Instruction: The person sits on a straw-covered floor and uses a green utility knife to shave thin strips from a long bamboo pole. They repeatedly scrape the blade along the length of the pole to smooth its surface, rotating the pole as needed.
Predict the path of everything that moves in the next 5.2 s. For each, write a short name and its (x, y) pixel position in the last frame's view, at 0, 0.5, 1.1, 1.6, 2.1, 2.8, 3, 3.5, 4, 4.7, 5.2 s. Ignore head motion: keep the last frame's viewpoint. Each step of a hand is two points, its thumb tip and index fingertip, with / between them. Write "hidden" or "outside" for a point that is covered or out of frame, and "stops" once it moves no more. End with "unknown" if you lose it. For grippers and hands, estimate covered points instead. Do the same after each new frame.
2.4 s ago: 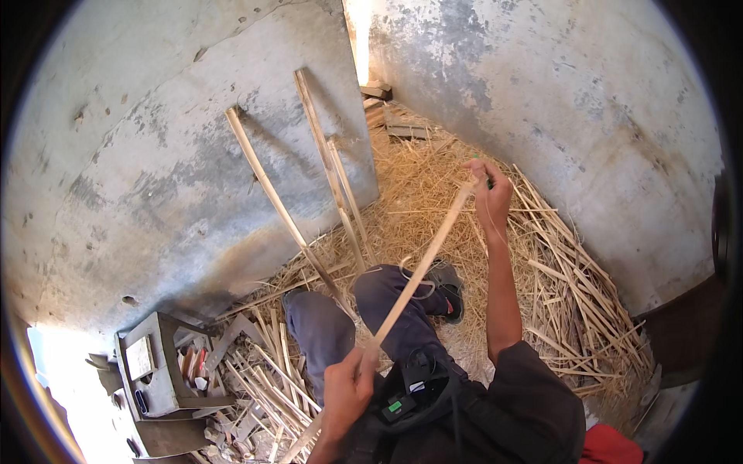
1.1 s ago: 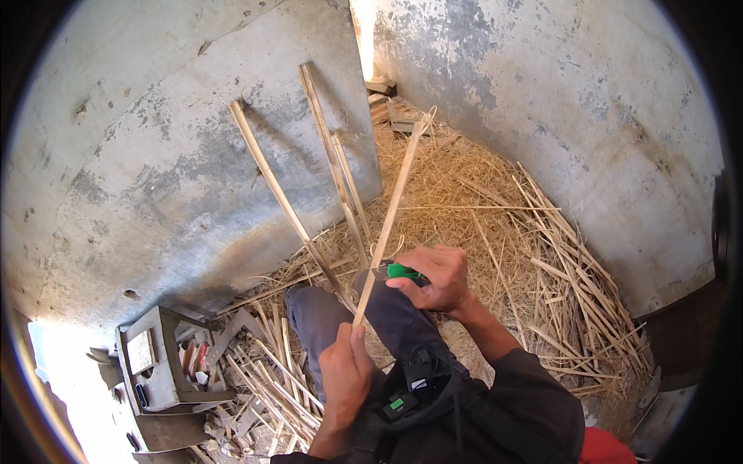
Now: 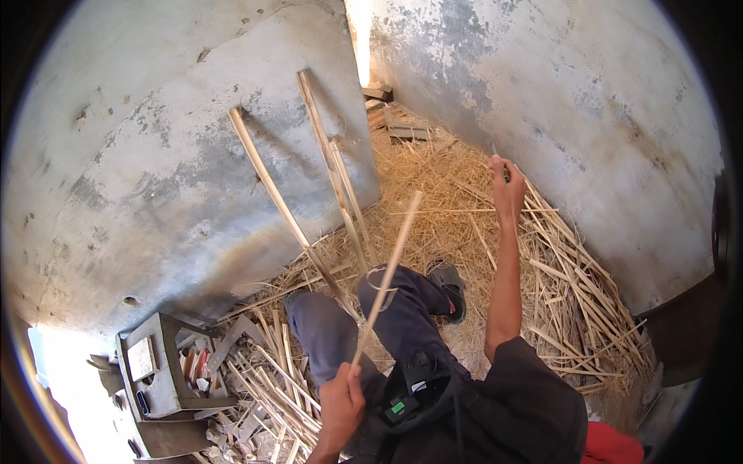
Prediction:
long bamboo strip: (378, 302) (363, 255) (376, 259) (371, 269) (357, 272) (388, 254) (371, 248) (380, 243) (383, 272) (387, 295) (380, 268)
green utility knife: (506, 173) (409, 273) (401, 273) (406, 233) (443, 184) (424, 230) (405, 257) (397, 277) (424, 228) (467, 159) (438, 220)
left hand: (355, 366)/(354, 379) (345, 333)/(353, 353) (354, 336)/(361, 357) (352, 343)/(357, 359) (337, 342)/(350, 364) (358, 330)/(378, 343) (351, 328)/(368, 343) (360, 325)/(365, 344) (363, 342)/(368, 355) (358, 363)/(359, 379) (355, 335)/(366, 357)
right hand: (494, 157)/(490, 168) (395, 283)/(401, 263) (383, 284)/(395, 265) (395, 238)/(401, 222) (438, 188)/(433, 189) (392, 237)/(391, 237) (392, 266)/(395, 252) (381, 289)/(392, 270) (403, 239)/(412, 227) (453, 148)/(451, 153) (426, 219)/(409, 214)

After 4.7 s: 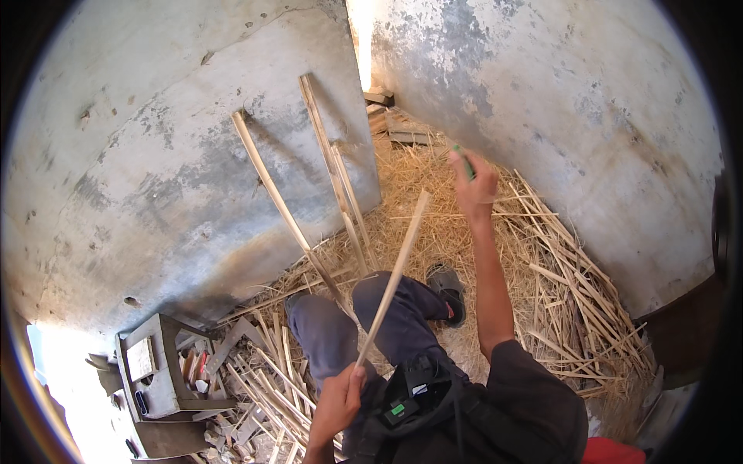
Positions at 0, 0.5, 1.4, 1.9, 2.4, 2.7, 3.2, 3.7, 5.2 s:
long bamboo strip: (387, 299) (380, 273) (422, 273) (412, 267) (390, 243) (388, 238) (391, 235) (389, 234) (378, 293)
green utility knife: (466, 165) (437, 226) (477, 214) (479, 211) (399, 286) (401, 282) (403, 276) (405, 268) (443, 172)
left hand: (358, 367)/(359, 383) (355, 338)/(365, 361) (370, 363)/(368, 345) (348, 343)/(354, 349) (353, 325)/(359, 322) (352, 324)/(352, 304) (362, 325)/(361, 306) (360, 329)/(357, 309) (356, 361)/(353, 347)
right hand: (452, 154)/(450, 160) (425, 224)/(408, 219) (464, 199)/(449, 207) (483, 193)/(464, 184) (385, 298)/(391, 278) (384, 296)/(392, 274) (387, 289)/(396, 267) (390, 278)/(399, 258) (430, 168)/(434, 162)

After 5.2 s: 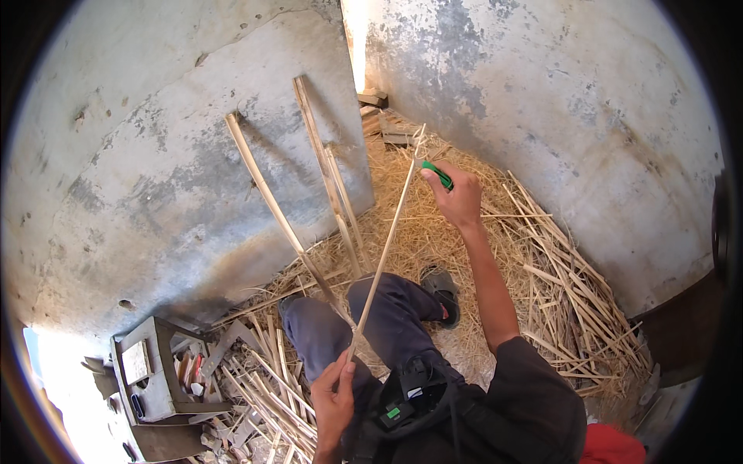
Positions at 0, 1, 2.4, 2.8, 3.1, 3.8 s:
long bamboo strip: (371, 296) (333, 263) (344, 172) (355, 169) (368, 173) (357, 180)
green utility knife: (437, 174) (433, 166) (381, 227) (387, 220) (393, 213) (419, 212)
left hand: (350, 364)/(347, 349) (302, 329)/(310, 327) (359, 297)/(359, 271) (367, 300)/(379, 296) (347, 293)/(353, 301) (323, 310)/(330, 319)
right hand: (423, 170)/(427, 164) (415, 170)/(407, 165) (357, 236)/(349, 229) (363, 226)/(358, 216) (375, 212)/(362, 216) (410, 197)/(392, 191)

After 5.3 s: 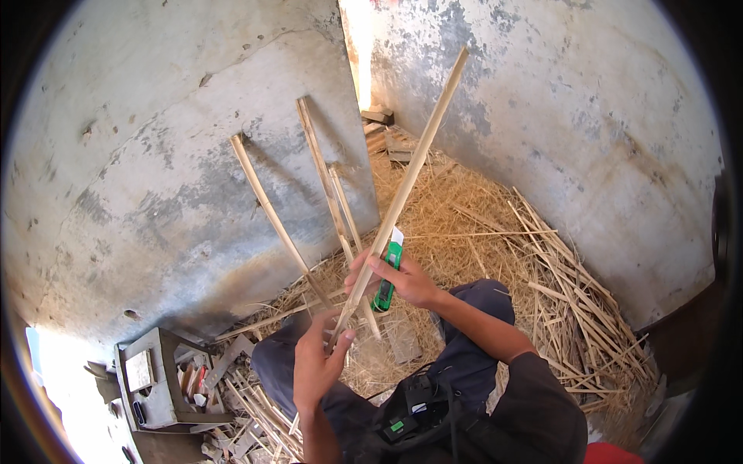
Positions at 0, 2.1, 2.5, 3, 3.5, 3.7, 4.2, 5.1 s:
long bamboo strip: (385, 232) (344, 240) (341, 250) (346, 260) (348, 248) (349, 245) (349, 235) (335, 240)
green utility knife: (389, 270) (368, 292) (367, 298) (378, 260) (378, 266) (381, 266) (377, 272) (366, 282)
left hand: (351, 329)/(341, 315) (333, 312)/(344, 326) (333, 326)/(342, 336) (337, 352)/(343, 367) (352, 327)/(353, 320) (350, 314)/(354, 310) (344, 309)/(356, 326) (332, 322)/(345, 342)
right hand: (371, 259)/(352, 265) (356, 303)/(365, 283) (356, 310)/(365, 287) (366, 269)/(376, 255) (366, 277)/(375, 263) (366, 278)/(373, 265) (364, 284)/(370, 266) (352, 294)/(367, 283)

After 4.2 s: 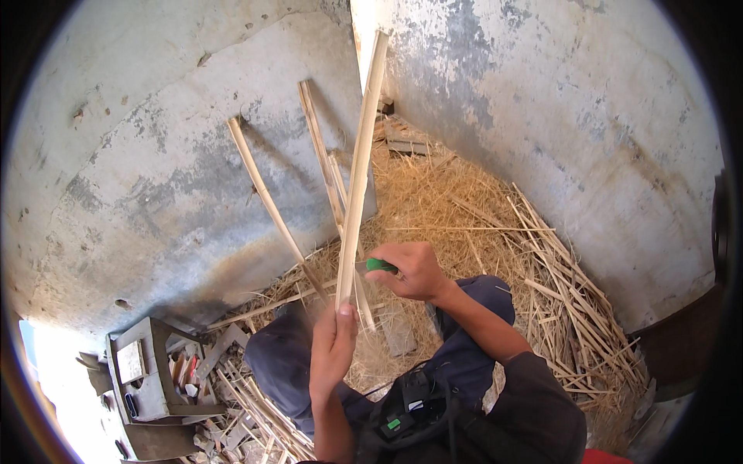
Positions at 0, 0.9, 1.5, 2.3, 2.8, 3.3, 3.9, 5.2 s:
long bamboo strip: (352, 226) (337, 231) (309, 235) (366, 235) (375, 258) (354, 251) (376, 251) (361, 242)
green utility knife: (380, 266) (369, 276) (392, 252) (384, 272) (398, 275) (431, 226) (413, 243) (379, 280)
left hand: (345, 304)/(356, 321) (332, 317)/(345, 338) (312, 308)/(322, 319) (347, 312)/(350, 320) (342, 325)/(350, 339) (327, 333)/(338, 348) (341, 329)/(336, 330) (349, 313)/(353, 317)
right hand: (366, 278)/(372, 259) (353, 288)/(369, 277) (364, 263)/(363, 261) (366, 279)/(363, 276) (382, 290)/(379, 291) (409, 221)/(407, 212) (377, 249)/(374, 239) (364, 296)/(373, 275)

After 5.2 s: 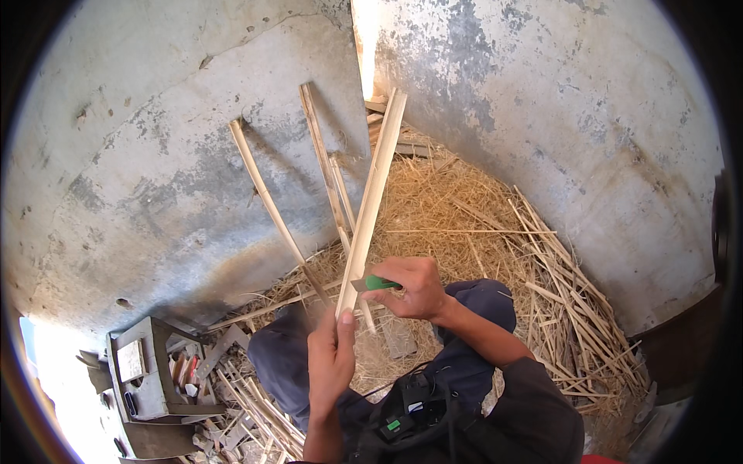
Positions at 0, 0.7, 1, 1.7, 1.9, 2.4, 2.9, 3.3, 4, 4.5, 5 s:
long bamboo strip: (361, 244) (368, 266) (367, 273) (315, 314) (317, 292) (361, 285) (361, 272) (348, 248) (350, 254) (348, 261) (350, 276)
green utility knife: (378, 282) (402, 246) (411, 231) (472, 157) (434, 186) (402, 240) (397, 233) (373, 281) (377, 269) (376, 270) (383, 251)
left hand: (348, 314)/(352, 318) (349, 335)/(357, 345) (345, 347)/(352, 357) (310, 378)/(320, 395) (306, 363)/(316, 380) (350, 354)/(348, 364) (351, 330)/(350, 314) (343, 319)/(341, 303) (349, 323)/(336, 306) (347, 333)/(337, 316) (347, 349)/(336, 331)
right hand: (363, 297)/(372, 277) (385, 254)/(394, 238) (393, 238)/(401, 227) (453, 157)/(463, 157) (414, 192)/(419, 185) (374, 247)/(359, 237) (387, 241)/(374, 227) (367, 292)/(368, 274) (366, 283)/(375, 264) (364, 284)/(376, 264) (371, 264)/(382, 247)

